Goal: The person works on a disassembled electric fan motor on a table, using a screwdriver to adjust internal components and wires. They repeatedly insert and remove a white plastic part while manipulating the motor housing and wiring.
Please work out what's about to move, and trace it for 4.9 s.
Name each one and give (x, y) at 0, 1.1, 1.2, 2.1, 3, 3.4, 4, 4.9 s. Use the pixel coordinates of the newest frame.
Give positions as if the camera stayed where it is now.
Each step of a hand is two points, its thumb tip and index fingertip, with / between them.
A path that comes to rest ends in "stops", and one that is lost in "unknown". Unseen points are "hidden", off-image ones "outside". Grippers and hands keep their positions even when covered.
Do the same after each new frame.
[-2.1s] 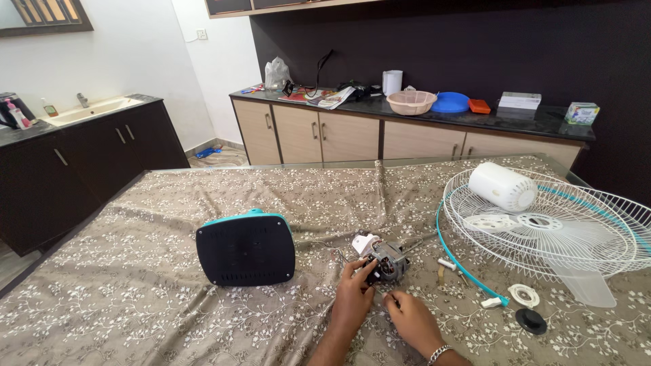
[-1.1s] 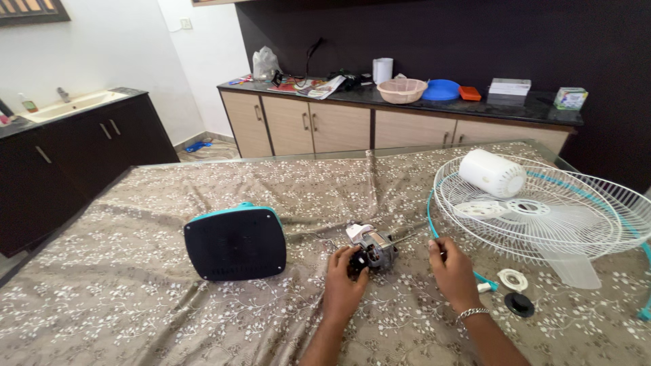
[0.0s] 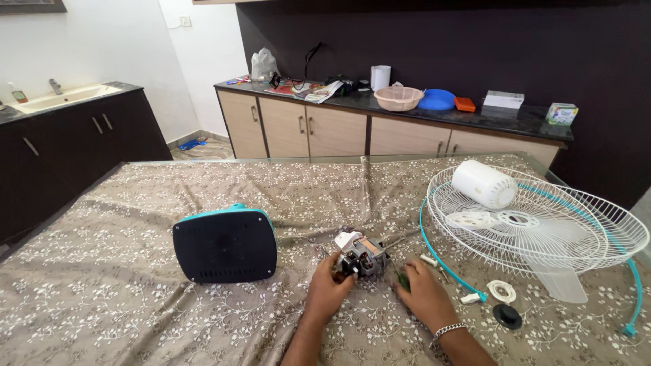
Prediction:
fan motor with white neck bracket: (363, 257) (366, 260) (367, 259) (375, 258) (378, 258) (377, 264) (375, 272) (359, 255)
left hand: (353, 280)/(337, 254) (335, 272)/(319, 247) (341, 274)/(323, 246) (358, 270)/(339, 254) (340, 284)/(312, 249) (363, 291)/(341, 238) (359, 297)/(374, 254) (349, 276)/(360, 237)
right hand: (395, 285)/(405, 270) (371, 297)/(370, 263) (370, 297)/(366, 263) (389, 283)/(391, 260) (388, 271)/(397, 251) (394, 269)/(398, 252) (388, 277)/(395, 259) (409, 281)/(425, 276)

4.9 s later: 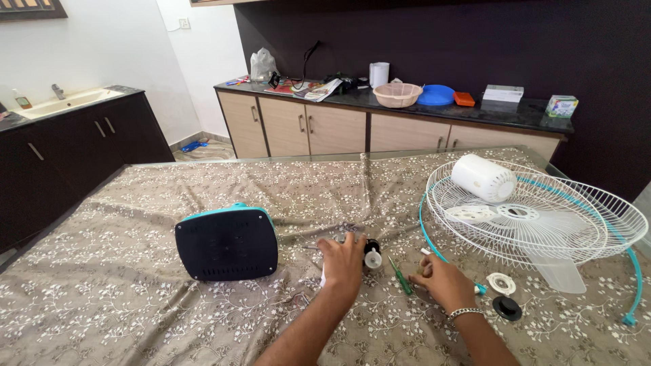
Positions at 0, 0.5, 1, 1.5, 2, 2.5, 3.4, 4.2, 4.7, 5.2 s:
flat metal link strip: hidden (413, 245) (379, 265) (377, 265) (372, 274) (373, 276) (364, 277) (378, 265) (371, 274) (381, 276)
left hand: (348, 273)/(358, 235) (342, 272)/(355, 235) (370, 270)/(354, 248) (362, 273)/(370, 263) (371, 284)/(372, 277) (351, 295)/(317, 266) (341, 257)/(326, 247) (349, 286)/(329, 253) (312, 280)/(320, 249) (332, 267)/(317, 245)
right hand: (408, 277)/(423, 272) (412, 258)/(414, 255) (384, 273)/(387, 273) (383, 271)/(382, 257) (382, 274)/(380, 277) (380, 280)/(377, 275) (374, 277)/(377, 273) (377, 269)/(375, 264) (370, 276)/(369, 271) (372, 272)/(372, 272)

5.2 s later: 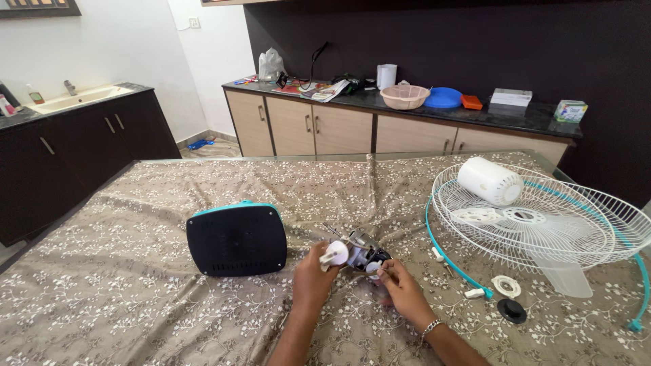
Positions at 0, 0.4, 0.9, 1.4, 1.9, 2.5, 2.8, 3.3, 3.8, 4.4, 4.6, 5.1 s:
flat metal link strip: (389, 274) (391, 262) (380, 264) (380, 266) (384, 265) (383, 269) (382, 272) (382, 270) (378, 271) stops
left hand: (340, 264)/(326, 242) (348, 248)/(338, 234) (335, 257)/(334, 240) (327, 253)/(326, 265) (380, 272)/(378, 268) (373, 273)/(350, 236) (370, 273)/(350, 235) (371, 272)/(347, 243) (366, 274)/(352, 248) (375, 278)/(369, 262) stops
right hand: (379, 270)/(379, 271) (387, 259)/(385, 259) (391, 257)/(389, 256) (383, 258)/(385, 260) (385, 256)/(386, 259) (389, 261)/(389, 259) (390, 261)/(390, 259) stops

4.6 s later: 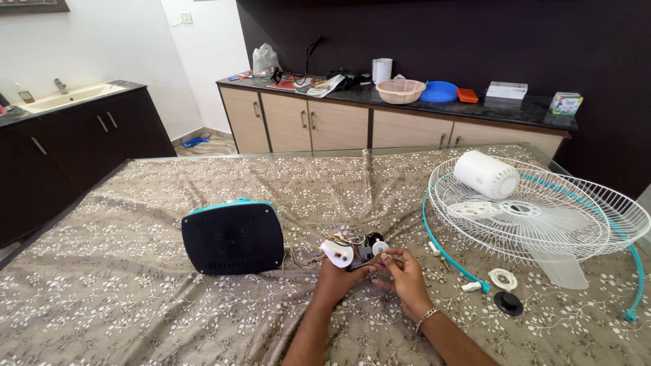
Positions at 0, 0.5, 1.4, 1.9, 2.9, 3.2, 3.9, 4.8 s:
left hand: (371, 271)/(359, 257) (368, 271)/(360, 252) (369, 265)/(357, 262) (367, 266)/(358, 262) (371, 264)/(354, 262) (370, 265)/(352, 246) (370, 264)/(352, 246) (371, 264)/(347, 235)
right hand: (386, 257)/(385, 253) (388, 257)/(386, 254) (382, 258)/(388, 249) (385, 257)/(393, 256) (430, 238)/(429, 233) (433, 251)/(434, 249) (451, 250)/(455, 256) (460, 256)/(457, 253)

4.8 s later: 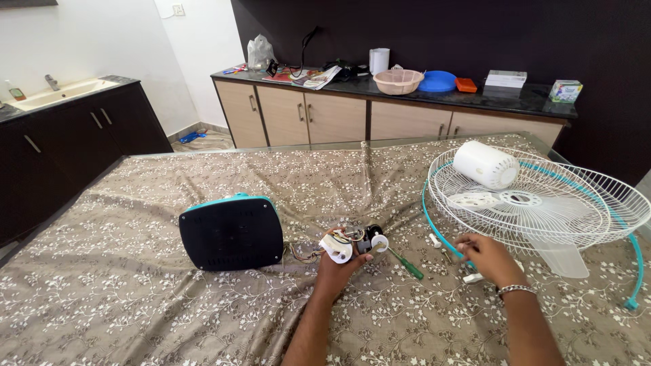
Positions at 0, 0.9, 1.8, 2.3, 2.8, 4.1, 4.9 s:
flat metal link strip: (373, 250) (373, 249) (364, 238) stops
small white plastic knob: (472, 278) (467, 276) hidden hidden (468, 274) (467, 274) (458, 277)
left hand: (370, 258)/(345, 229) (369, 256)/(352, 249) (359, 247)/(338, 229) (358, 247)/(336, 230) (358, 246)/(343, 241) (360, 245)/(341, 246) (356, 248)/(338, 235)
right hand: (460, 248)/(456, 245) (471, 279)/(464, 270) (442, 280)/(439, 268) (415, 269)/(419, 245) (369, 303)/(368, 272) (467, 281)/(463, 271) (459, 269)/(458, 265)

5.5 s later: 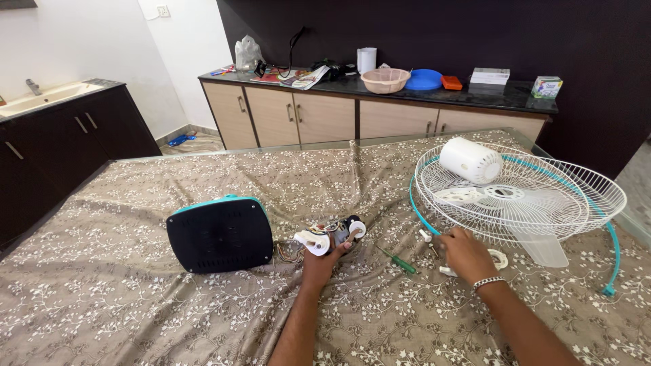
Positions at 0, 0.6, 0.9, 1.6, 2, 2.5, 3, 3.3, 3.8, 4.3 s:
small white plastic knob: (425, 236) (408, 243) stops
small white plastic knob: (447, 270) (447, 270) (447, 270) (448, 271) (449, 271) (449, 270) (449, 269) (448, 267) (429, 258) (429, 258)
left hand: (347, 246)/(328, 231) (347, 245)/(330, 236) (347, 245)/(331, 238) (347, 246)/(328, 231) (348, 245)/(332, 240) (347, 245)/(332, 236) (347, 245)/(331, 242) (346, 245)/(330, 245) (345, 245)/(330, 232) (346, 245)/(332, 244)
right hand: (442, 247)/(440, 244) (414, 246)/(408, 241) (423, 256)/(420, 253) (426, 263)/(421, 256) (437, 258)/(435, 254) (442, 261)/(432, 254) (447, 256)/(439, 251) (448, 275)/(446, 262) (473, 237)/(471, 232) (486, 280)/(491, 269)

